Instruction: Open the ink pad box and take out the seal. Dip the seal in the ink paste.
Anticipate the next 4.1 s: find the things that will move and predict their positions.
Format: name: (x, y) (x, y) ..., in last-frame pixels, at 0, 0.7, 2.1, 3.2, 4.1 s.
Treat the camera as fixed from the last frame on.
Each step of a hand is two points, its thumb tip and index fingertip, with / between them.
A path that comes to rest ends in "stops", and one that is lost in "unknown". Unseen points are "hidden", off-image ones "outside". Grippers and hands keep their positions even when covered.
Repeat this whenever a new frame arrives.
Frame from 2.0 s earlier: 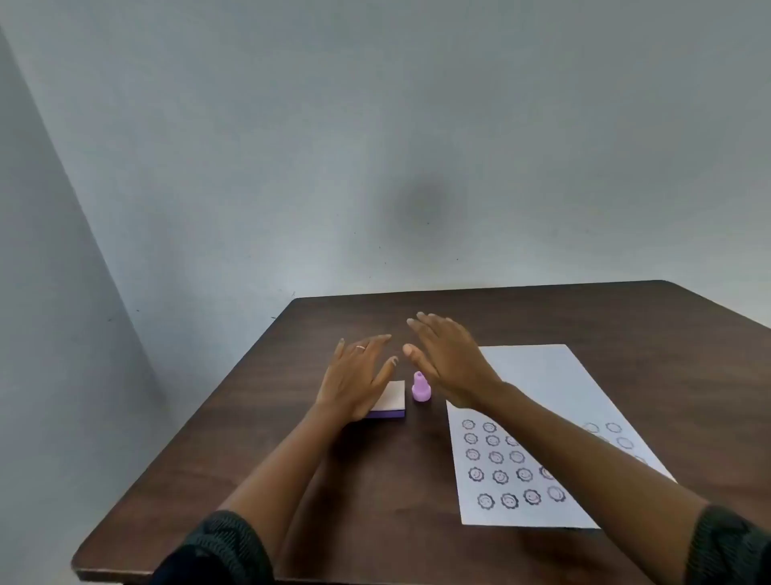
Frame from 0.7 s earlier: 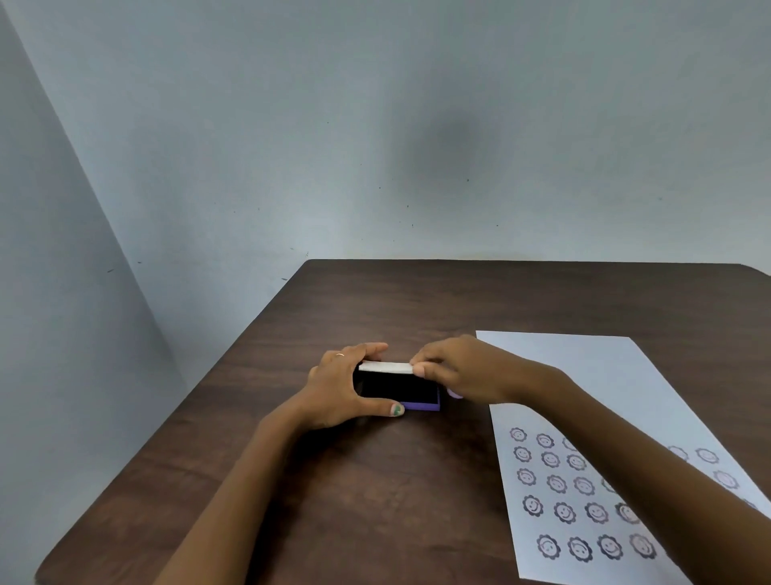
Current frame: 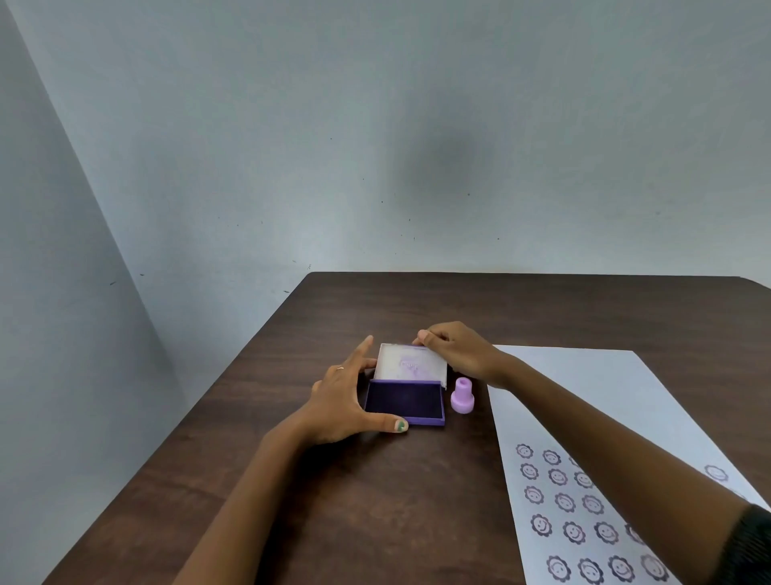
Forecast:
purple ink pad box with white lid: (406, 391) (409, 391) (428, 393) stops
small pink seal stamp: (463, 396) (463, 396) (462, 366) (503, 331) (486, 347)
round stamp cap with yellow smiley: hidden hidden (449, 370) (474, 395) (478, 411)
left hand: (407, 419)/(371, 332) (406, 421)/(394, 374) (459, 382)/(454, 348) (482, 395)/(480, 367) (397, 388)/(373, 326)
right hand: (420, 331)/(417, 352) (419, 327)/(410, 342) (470, 362)/(451, 355) (508, 332)/(507, 316) (490, 344)/(491, 324)

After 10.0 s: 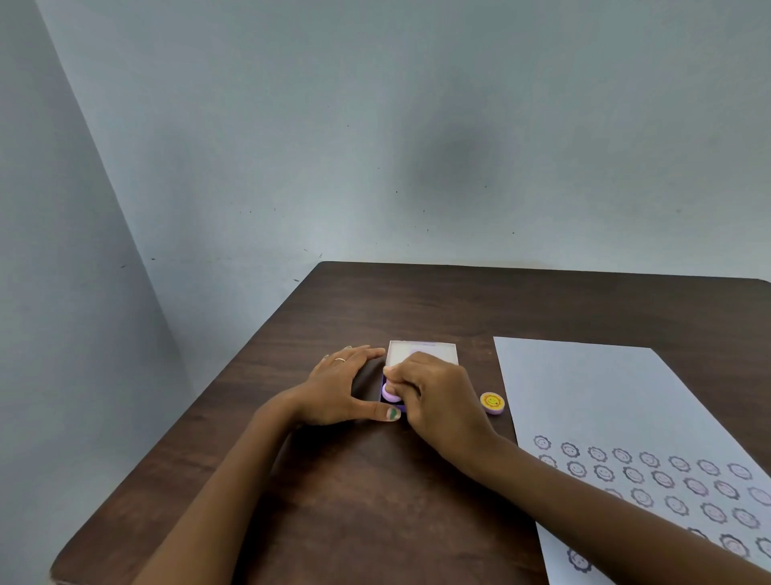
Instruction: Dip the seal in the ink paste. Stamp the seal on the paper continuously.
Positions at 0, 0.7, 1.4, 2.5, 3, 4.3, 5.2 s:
small pink seal stamp: (392, 390) (472, 334) (727, 349) (729, 443) (727, 444) (728, 449) (724, 450)
left hand: (398, 411)/(387, 345) (398, 409)/(384, 338) (621, 371)/(618, 338) (715, 507)/(654, 401) stops
right hand: (391, 380)/(387, 376) (489, 338)/(472, 329) (752, 352)/(734, 336) (732, 439)/(714, 410) (729, 443)/(711, 416) (729, 448)/(714, 418) (726, 452)/(710, 418)

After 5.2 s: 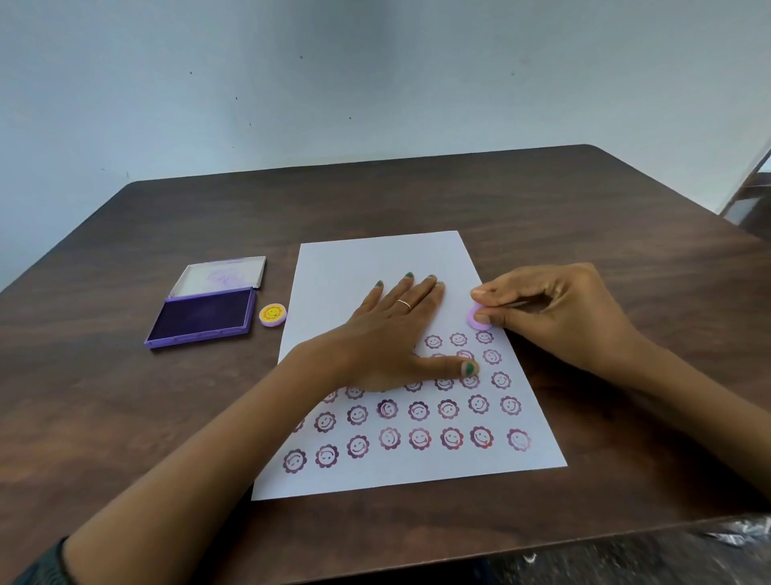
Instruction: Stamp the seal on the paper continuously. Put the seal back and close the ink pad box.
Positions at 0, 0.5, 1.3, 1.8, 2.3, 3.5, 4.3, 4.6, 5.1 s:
small pink seal stamp: (479, 315) (480, 314) (479, 315) (480, 314) (490, 298) (362, 195) (358, 225) (349, 229) (346, 229)
round stamp cap with yellow smiley: (272, 315) (272, 315) (272, 315) (272, 315) (272, 315) hidden (286, 277) (318, 229) (315, 227)
left hand: (463, 367)/(445, 280) (464, 367)/(445, 281) (463, 369)/(444, 281) (464, 368)/(445, 281) (466, 367)/(445, 281) (299, 317)/(305, 274) (300, 279)/(296, 266) (316, 234)/(317, 215) (315, 233)/(312, 212)
right hand: (479, 316)/(473, 287) (479, 316)/(474, 288) (480, 314)/(478, 290) (478, 314)/(476, 288) (488, 294)/(487, 273) (365, 185)/(359, 176) (360, 213)/(355, 204) (353, 220)/(344, 208) (345, 223)/(341, 206)

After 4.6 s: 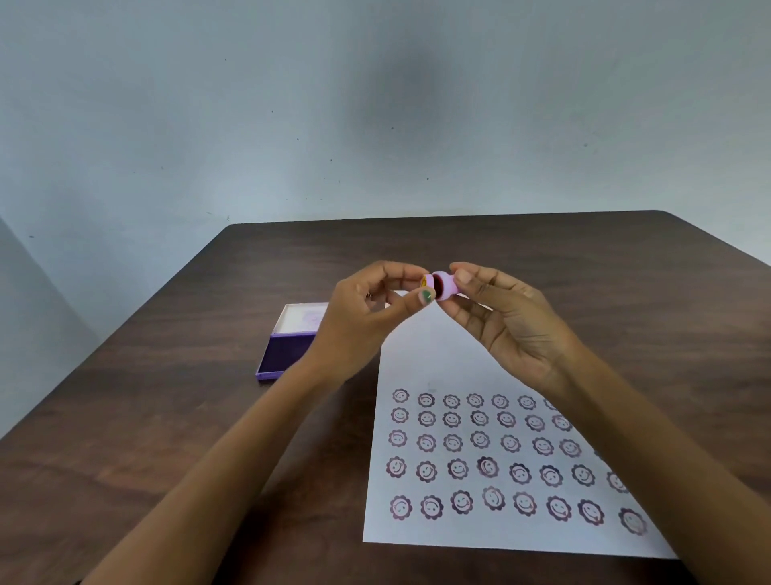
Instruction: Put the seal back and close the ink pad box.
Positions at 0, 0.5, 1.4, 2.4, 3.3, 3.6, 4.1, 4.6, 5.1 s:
purple ink pad box with white lid: (290, 344) (290, 344) (290, 344) (290, 344) (290, 344) (300, 344) (308, 344) (305, 341) (294, 356)
small pink seal stamp: (445, 285) (443, 285) (442, 287) (462, 340) (392, 343) stops
round stamp cap with yellow smiley: (429, 286) (428, 285) (424, 289) (448, 347) hidden hidden hidden hidden hidden
left hand: (429, 291)/(428, 273) (431, 291)/(425, 271) (425, 292)/(419, 275) (311, 364)/(299, 302) (303, 386)/(289, 298) (289, 382)/(277, 317) (289, 379)/(282, 318) (289, 380)/(282, 318) (289, 382)/(281, 326)
right hand: (459, 280)/(449, 268) (455, 283)/(449, 266) (448, 290)/(441, 272) (469, 342)/(462, 322) (372, 352)/(368, 322) (335, 311)/(339, 304) (332, 301)/(324, 300) (327, 288)/(324, 293) (306, 322)/(297, 324)

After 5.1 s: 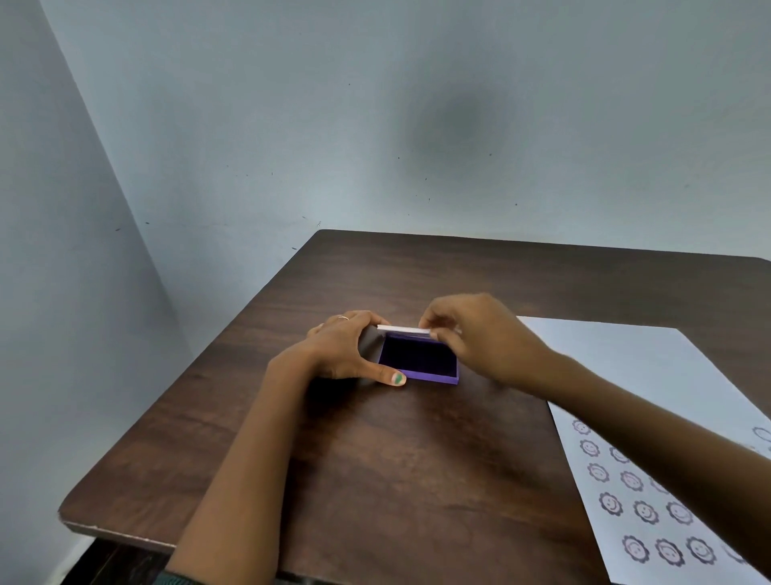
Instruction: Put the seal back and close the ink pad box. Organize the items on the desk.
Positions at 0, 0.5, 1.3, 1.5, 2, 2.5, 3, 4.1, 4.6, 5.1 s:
purple ink pad box with white lid: (419, 356) (419, 359) (408, 356) (409, 357) (431, 361) (444, 360) (448, 337) (456, 329) stops
small pink seal stamp: (506, 359) (506, 359) (506, 359) (506, 359) (506, 359) (506, 359) (498, 332) (494, 321) stops
left hand: (404, 379)/(388, 328) (403, 379)/(392, 336) (403, 377)/(392, 333) (405, 377)/(396, 330) (436, 360)/(432, 312) (452, 372)/(456, 328) (457, 345)/(459, 309) (463, 336)/(460, 302) stops
right hand: (431, 326)/(421, 326) (428, 350)/(423, 331) (438, 372)/(435, 345) (422, 352)/(428, 355) (467, 360)/(461, 340) (530, 368)/(525, 336) (494, 336)/(492, 315) (529, 345)/(536, 316) (523, 338)/(532, 309) (522, 341)/(531, 311)

